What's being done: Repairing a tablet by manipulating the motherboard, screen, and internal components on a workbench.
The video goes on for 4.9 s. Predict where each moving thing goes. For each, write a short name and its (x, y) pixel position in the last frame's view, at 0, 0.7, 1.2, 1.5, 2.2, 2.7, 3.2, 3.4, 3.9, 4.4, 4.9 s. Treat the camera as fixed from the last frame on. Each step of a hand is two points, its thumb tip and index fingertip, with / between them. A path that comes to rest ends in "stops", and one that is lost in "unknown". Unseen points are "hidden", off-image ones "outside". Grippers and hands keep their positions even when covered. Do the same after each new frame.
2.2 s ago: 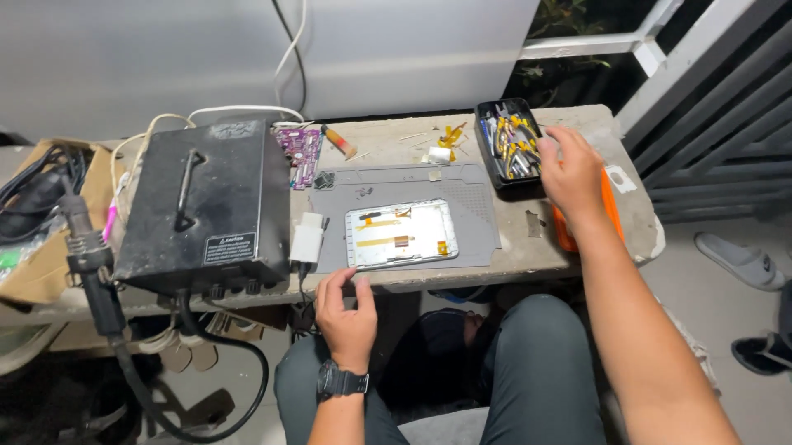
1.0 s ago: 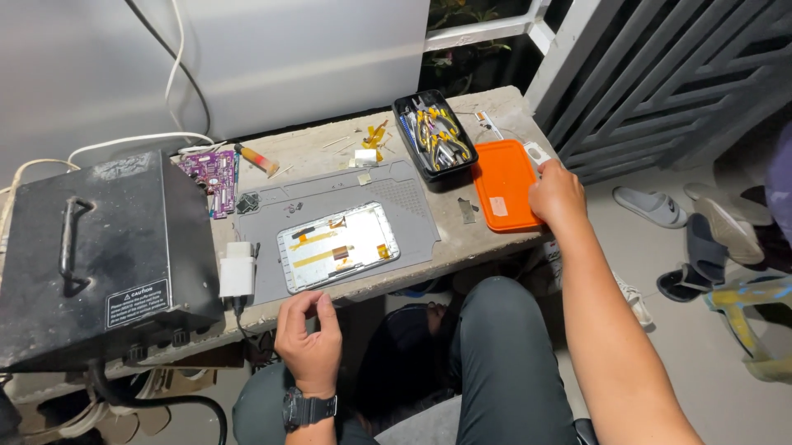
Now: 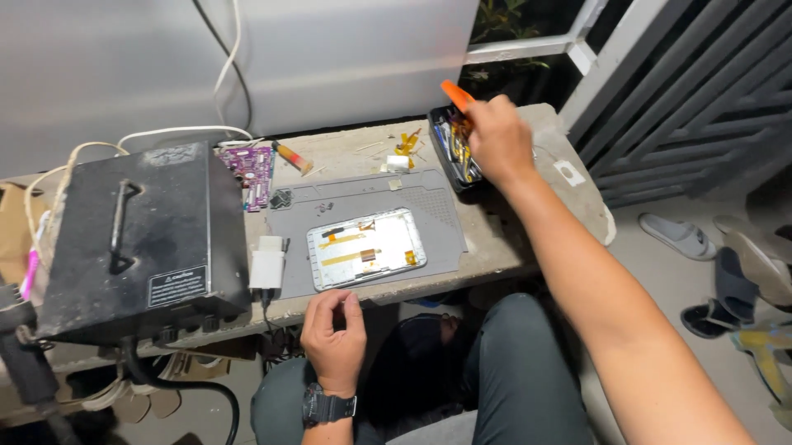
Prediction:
orange plastic lid: (460, 98) (471, 135) (461, 143) (462, 142) (468, 146) stops
small white plastic plate with cutout: (569, 173) (569, 173) (569, 173) (569, 173) (552, 167) (508, 134) (512, 135) (517, 134) (401, 160) (414, 170) (414, 170)
left hand: (349, 296)/(350, 296) (344, 298)/(346, 298) (346, 298)/(348, 298) (350, 295)/(350, 296) (366, 291)/(364, 292) (395, 284)/(395, 286) (390, 289)/(390, 288) (386, 291)/(386, 291) (373, 292)/(375, 293) (374, 292)/(375, 294) (399, 286)/(400, 289)
right hand: (482, 129)/(469, 112) (441, 156)/(449, 154) (441, 118)/(446, 92) (436, 132)/(443, 112) (558, 173)/(555, 157) (505, 143)/(518, 136) (529, 143)/(517, 135) (530, 143)/(520, 132) (414, 147)/(400, 145) (516, 125)/(512, 121) (527, 155)/(518, 151)

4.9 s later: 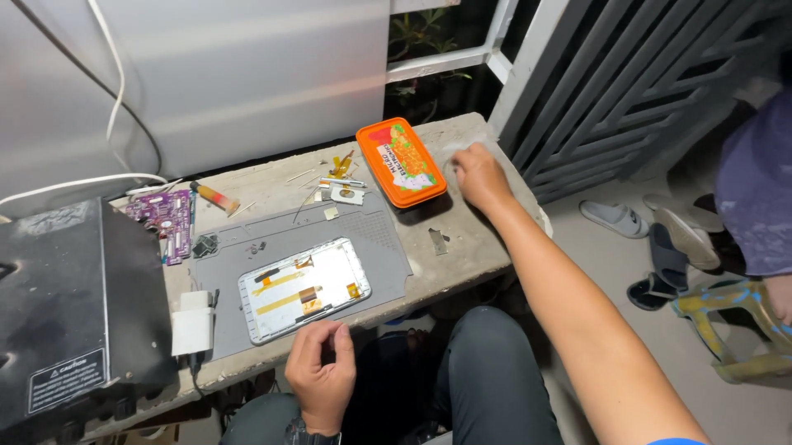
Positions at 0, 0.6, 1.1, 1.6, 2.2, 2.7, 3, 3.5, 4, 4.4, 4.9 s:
left hand: (341, 327)/(343, 329) (332, 327)/(334, 329) (325, 337)/(326, 340) (302, 354)/(304, 357) outside/(73, 442) (53, 432)/(52, 385) (109, 409)/(52, 380) (352, 407)/(353, 403) (334, 375)/(339, 394) (298, 332)/(261, 317) (265, 314)/(233, 313)
right hand: (462, 166)/(453, 163) (371, 184)/(347, 174) (440, 249)/(444, 221) (434, 243)/(430, 230) (329, 213)/(323, 201) (322, 281)/(311, 276) (320, 282)/(311, 282) (296, 342)/(281, 348) (363, 277)/(358, 270) (367, 281)/(364, 266) (367, 281)/(365, 264)

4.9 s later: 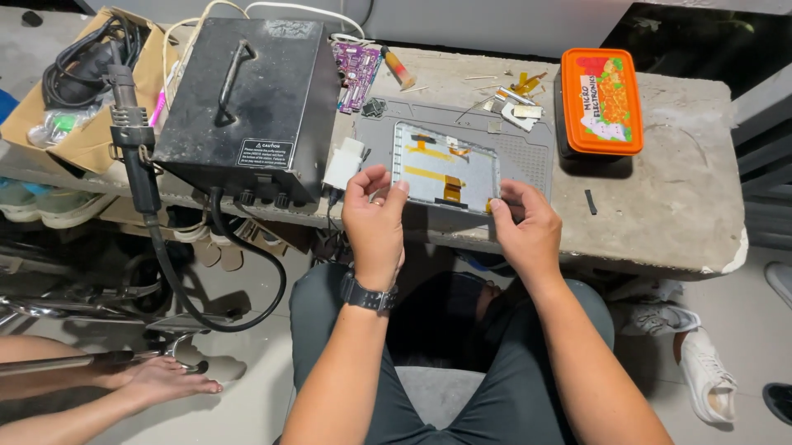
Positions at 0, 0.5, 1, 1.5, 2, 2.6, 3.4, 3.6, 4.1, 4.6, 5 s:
opened white tablet: (445, 169) (465, 184) (405, 204) (395, 204) (455, 165) (722, 126) (688, 133) stops
left hand: (402, 183)/(378, 169) (396, 182)/(379, 174) (357, 197)/(397, 167) (336, 204)/(406, 172) (358, 211)/(407, 174) (405, 214)/(444, 190) (426, 227)/(456, 201) (426, 228)/(455, 203) (441, 238)/(463, 210) (431, 252)/(446, 219) (438, 237)/(442, 225)
right hand: (497, 202)/(504, 186) (520, 202)/(519, 182) (449, 248)/(438, 244) (421, 256)/(406, 256) (489, 222)/(487, 205) (724, 149)/(756, 141) (601, 212)/(609, 203) (594, 210)/(602, 213) (518, 109)/(526, 110) (492, 146)/(488, 143) (462, 167)/(448, 160)

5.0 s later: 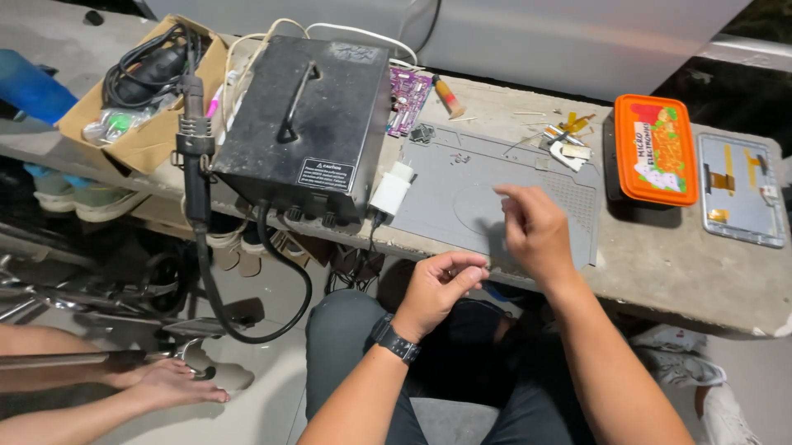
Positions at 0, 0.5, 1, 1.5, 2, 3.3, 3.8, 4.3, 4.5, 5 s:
left hand: (482, 271)/(485, 258) (436, 236)/(448, 275) (450, 250)/(463, 245) (461, 262)/(460, 256) (433, 253)/(428, 256) (391, 289)/(398, 276) outside outside (572, 393)/(577, 399) (421, 228)/(407, 206)
right hand: (509, 202)/(496, 194) (455, 262)/(446, 260) (463, 251)/(463, 263) (451, 257)/(459, 251) (464, 238)/(461, 238) (497, 239)/(486, 241) (491, 258)/(487, 247) (490, 262)/(485, 254) (503, 269)/(497, 263) (464, 240)/(459, 234)

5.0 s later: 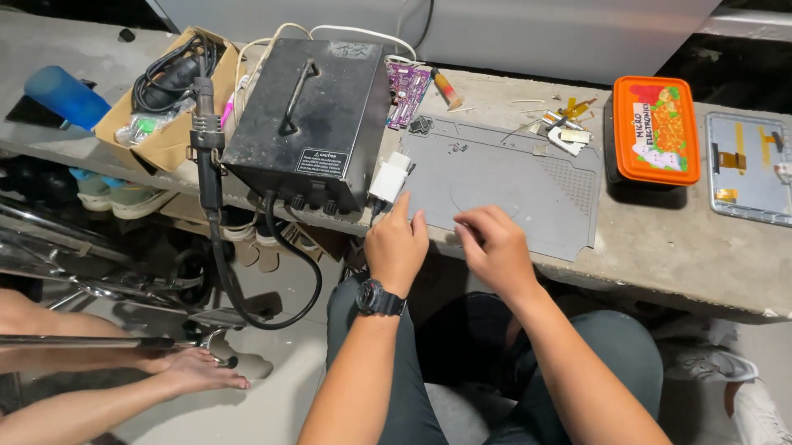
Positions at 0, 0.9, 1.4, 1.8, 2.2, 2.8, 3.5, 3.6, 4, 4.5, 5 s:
left hand: (420, 216)/(407, 195) (420, 222)/(400, 191) (422, 221)/(399, 190) (420, 223)/(400, 189) (421, 221)/(400, 187) (478, 232)/(476, 215) (538, 209)/(530, 200) (547, 207)/(535, 200) (559, 155)/(551, 150) (559, 128)/(565, 118) (551, 169)/(547, 166)
right hand: (461, 226)/(456, 220) (411, 179)/(414, 167) (431, 167)/(432, 170) (410, 178)/(412, 175) (431, 172)/(434, 172) (479, 229)/(476, 223) (526, 193)/(527, 197) (538, 189)/(536, 195) (580, 180)/(567, 187) (570, 189)/(563, 194) (588, 197)/(569, 224)

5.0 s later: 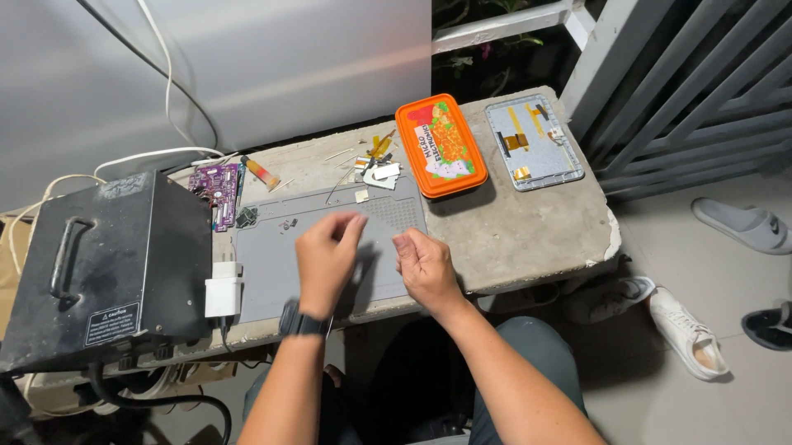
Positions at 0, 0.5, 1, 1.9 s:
left hand: (363, 218)/(361, 215) (315, 263)/(338, 244) (247, 269)/(293, 289) (313, 269)/(307, 259)
right hand: (399, 233)/(398, 262) (330, 300)/(313, 254) (292, 329)/(271, 294) (325, 283)/(314, 282)

